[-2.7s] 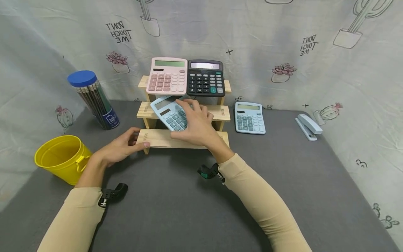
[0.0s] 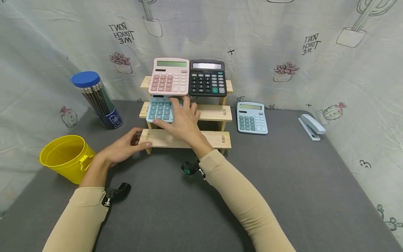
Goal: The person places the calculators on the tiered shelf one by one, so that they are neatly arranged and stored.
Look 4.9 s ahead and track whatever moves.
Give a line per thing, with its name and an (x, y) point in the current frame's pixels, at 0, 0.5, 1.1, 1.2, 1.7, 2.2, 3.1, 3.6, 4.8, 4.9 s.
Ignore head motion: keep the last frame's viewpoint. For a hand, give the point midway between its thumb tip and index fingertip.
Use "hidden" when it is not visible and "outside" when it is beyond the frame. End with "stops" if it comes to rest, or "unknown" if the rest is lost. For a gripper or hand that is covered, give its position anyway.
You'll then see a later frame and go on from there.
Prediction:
right hand: (158, 108) (158, 107) (159, 108) (159, 108) (165, 117) (175, 127) (216, 131) (234, 129) (241, 115) (241, 114)

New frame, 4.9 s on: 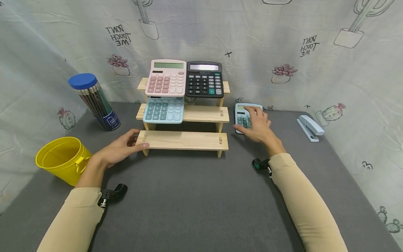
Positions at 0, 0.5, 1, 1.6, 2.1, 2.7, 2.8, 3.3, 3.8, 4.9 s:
light blue calculator: (249, 118) (249, 119) (248, 118) (249, 121) (256, 118) (258, 121) (258, 122) (252, 127) (236, 128) (208, 122)
right hand: (238, 115) (242, 116) (244, 116) (247, 119) (254, 117) (257, 122) (258, 123) (251, 130) (235, 132) (208, 127)

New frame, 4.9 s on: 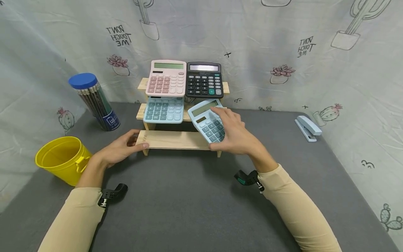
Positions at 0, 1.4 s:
light blue calculator: (209, 122) (202, 114)
right hand: (208, 127) (201, 119)

